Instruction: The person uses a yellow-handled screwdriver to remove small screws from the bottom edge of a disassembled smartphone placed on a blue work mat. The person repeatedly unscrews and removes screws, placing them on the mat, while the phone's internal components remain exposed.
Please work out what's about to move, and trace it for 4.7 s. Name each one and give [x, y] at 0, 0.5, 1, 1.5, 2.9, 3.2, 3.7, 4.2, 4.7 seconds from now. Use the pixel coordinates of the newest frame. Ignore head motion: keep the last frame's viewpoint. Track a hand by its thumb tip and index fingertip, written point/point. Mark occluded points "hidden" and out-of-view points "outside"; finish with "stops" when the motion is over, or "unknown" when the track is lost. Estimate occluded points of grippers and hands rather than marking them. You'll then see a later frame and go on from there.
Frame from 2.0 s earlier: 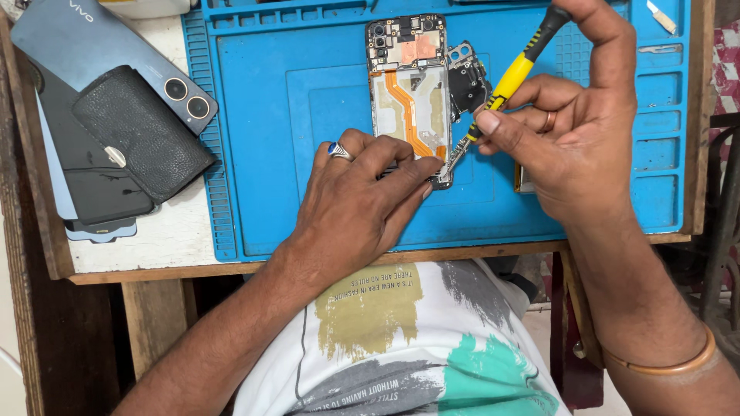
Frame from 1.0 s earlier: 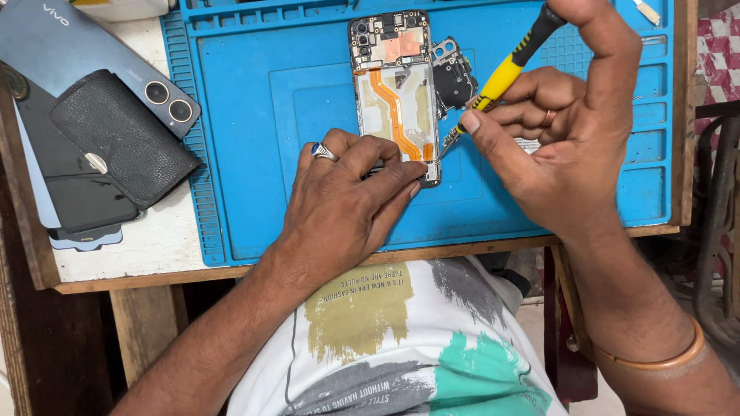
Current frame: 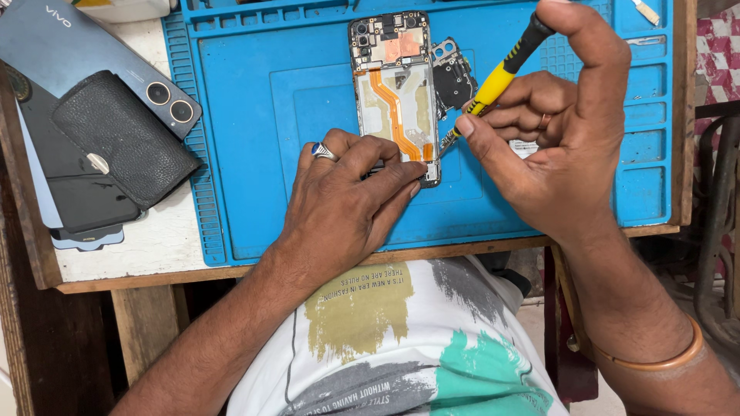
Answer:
yellow and black screwdriver: [493, 88] [485, 94] [503, 82] [538, 66] [497, 87] [485, 87] [482, 99] [491, 112] [548, 159]
right hand: [468, 117]/[556, 29] [460, 120]/[547, 33] [490, 118]/[582, 34] [520, 105]/[619, 24] [473, 121]/[559, 10] [461, 118]/[544, 7] [463, 130]/[558, 21] [473, 141]/[581, 59] [504, 167]/[653, 110]

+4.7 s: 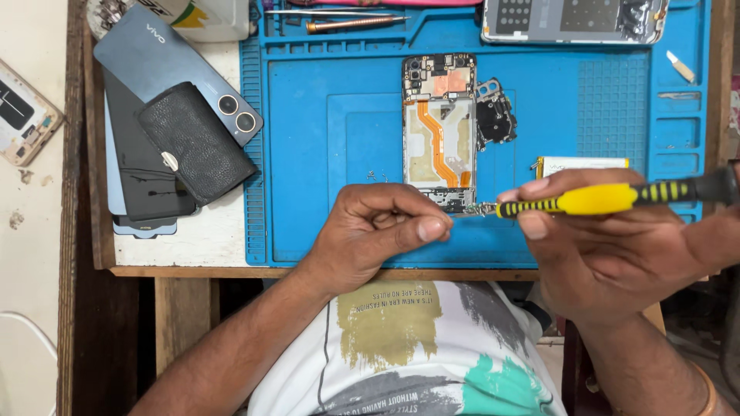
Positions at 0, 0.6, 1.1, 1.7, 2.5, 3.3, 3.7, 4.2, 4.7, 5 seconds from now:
yellow and black screwdriver: [590, 201] [615, 237] [614, 243] [610, 247] [557, 164] [540, 158] [536, 162] [533, 163] [528, 167] [521, 169]
left hand: [430, 229]/[438, 223] [435, 262]/[441, 248] [438, 263]/[444, 250] [436, 263]/[442, 249] [460, 249]/[466, 219] [447, 231]/[456, 209] stops
right hand: [546, 204]/[691, 168] [558, 229]/[692, 196] [555, 232]/[668, 198] [550, 237]/[651, 194] [533, 179]/[650, 127] [513, 182]/[609, 117] [511, 183]/[602, 124] [509, 184]/[595, 127] [502, 186]/[586, 130] [501, 193]/[577, 131]

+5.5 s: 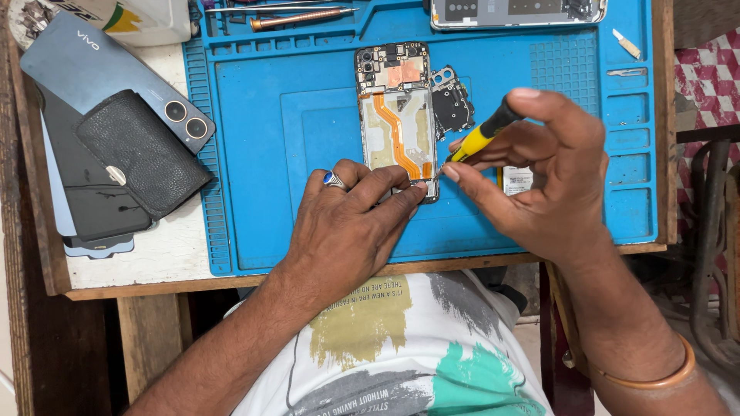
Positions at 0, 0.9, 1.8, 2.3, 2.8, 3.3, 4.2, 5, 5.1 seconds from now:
yellow and black screwdriver: [474, 141] [479, 117] [494, 152] [496, 162] [492, 168] [472, 198] [495, 124] [485, 128] [483, 129]
left hand: [410, 216]/[417, 195] [417, 216]/[409, 197] [413, 217]/[407, 200] [413, 219]/[409, 204] [414, 223]/[409, 208] [413, 218]/[407, 203] [413, 207]/[409, 188] stops
right hand: [454, 169]/[524, 94] [459, 152]/[530, 50] [463, 181]/[491, 138] [461, 184]/[488, 156] [460, 191]/[486, 159] [446, 206]/[538, 160] [471, 149]/[557, 78] [459, 155]/[537, 84] [458, 156]/[535, 86]

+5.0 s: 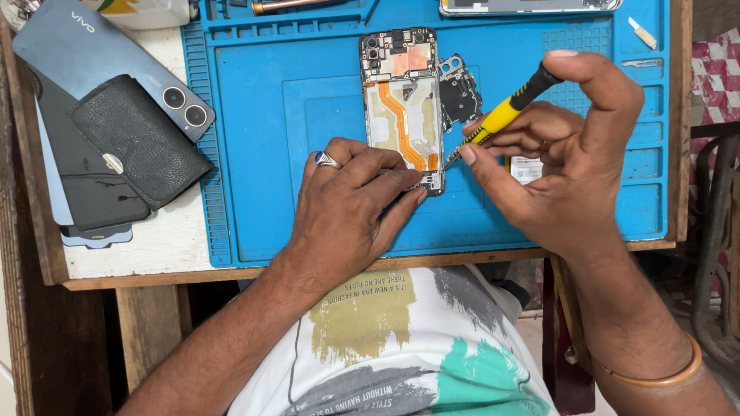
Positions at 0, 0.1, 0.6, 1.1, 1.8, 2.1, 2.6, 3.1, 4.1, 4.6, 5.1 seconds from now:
yellow and black screwdriver: [497, 119] [496, 120] [484, 130] [478, 126] [478, 125] [478, 125] [473, 128] stops
right hand: [468, 148]/[556, 73] [468, 148]/[554, 74] [463, 155]/[537, 77] [461, 155]/[524, 75] [459, 158]/[521, 70] [455, 155]/[519, 69] [453, 158]/[516, 79] [452, 154]/[513, 75] [451, 156]/[512, 80] [447, 157]/[502, 78] [443, 158]/[506, 77]

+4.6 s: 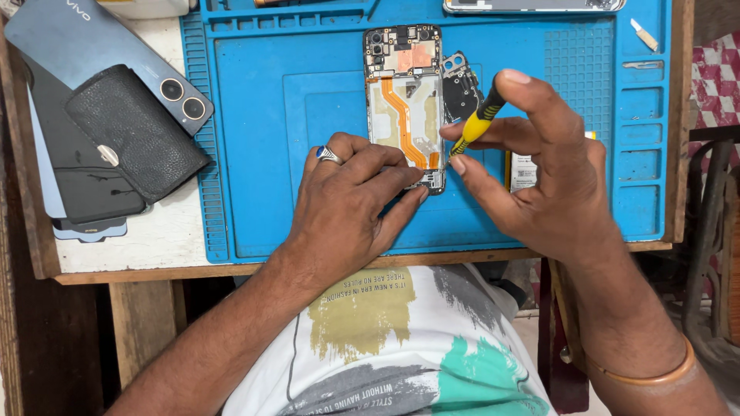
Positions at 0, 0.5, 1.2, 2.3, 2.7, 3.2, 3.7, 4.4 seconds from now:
yellow and black screwdriver: [473, 128] [478, 128] [483, 126] [505, 97] [493, 108] [504, 113] [518, 110] [540, 126]
left hand: [422, 197]/[416, 178] [424, 204]/[417, 180] [425, 200]/[416, 177] [424, 209]/[416, 179] [423, 208]/[411, 184] [411, 200]/[403, 186] [406, 195]/[403, 181] [419, 196]/[412, 191]
right hand: [453, 156]/[514, 76] [448, 156]/[518, 75] [454, 152]/[522, 76] [473, 125]/[572, 30] [464, 135]/[559, 49] [465, 141]/[475, 128] [484, 132]/[491, 129] [497, 148]/[539, 99]

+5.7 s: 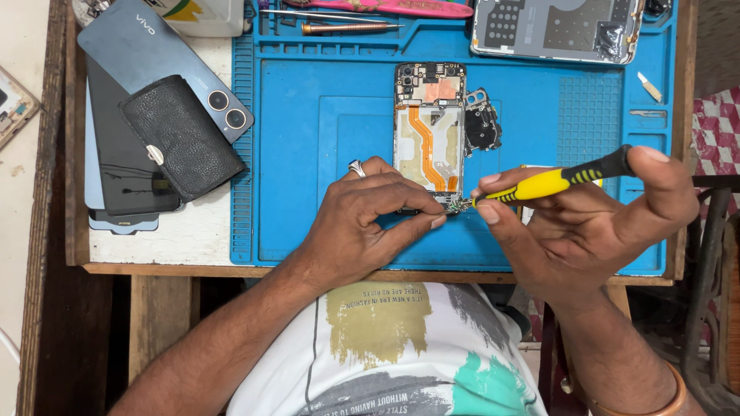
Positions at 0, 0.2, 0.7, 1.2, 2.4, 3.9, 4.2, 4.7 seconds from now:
yellow and black screwdriver: [539, 186] [532, 195] [555, 164] [517, 161] [506, 165] [506, 157] [496, 162] [503, 156]
left hand: [439, 226]/[437, 215] [439, 227]/[436, 213] [441, 223]/[441, 198] stops
right hand: [491, 196]/[543, 157] [482, 204]/[593, 170] [513, 176]/[628, 137] [491, 177]/[575, 126] [477, 182]/[551, 134] [478, 181]/[548, 113] [476, 189]/[532, 127] [475, 184]/[543, 120]

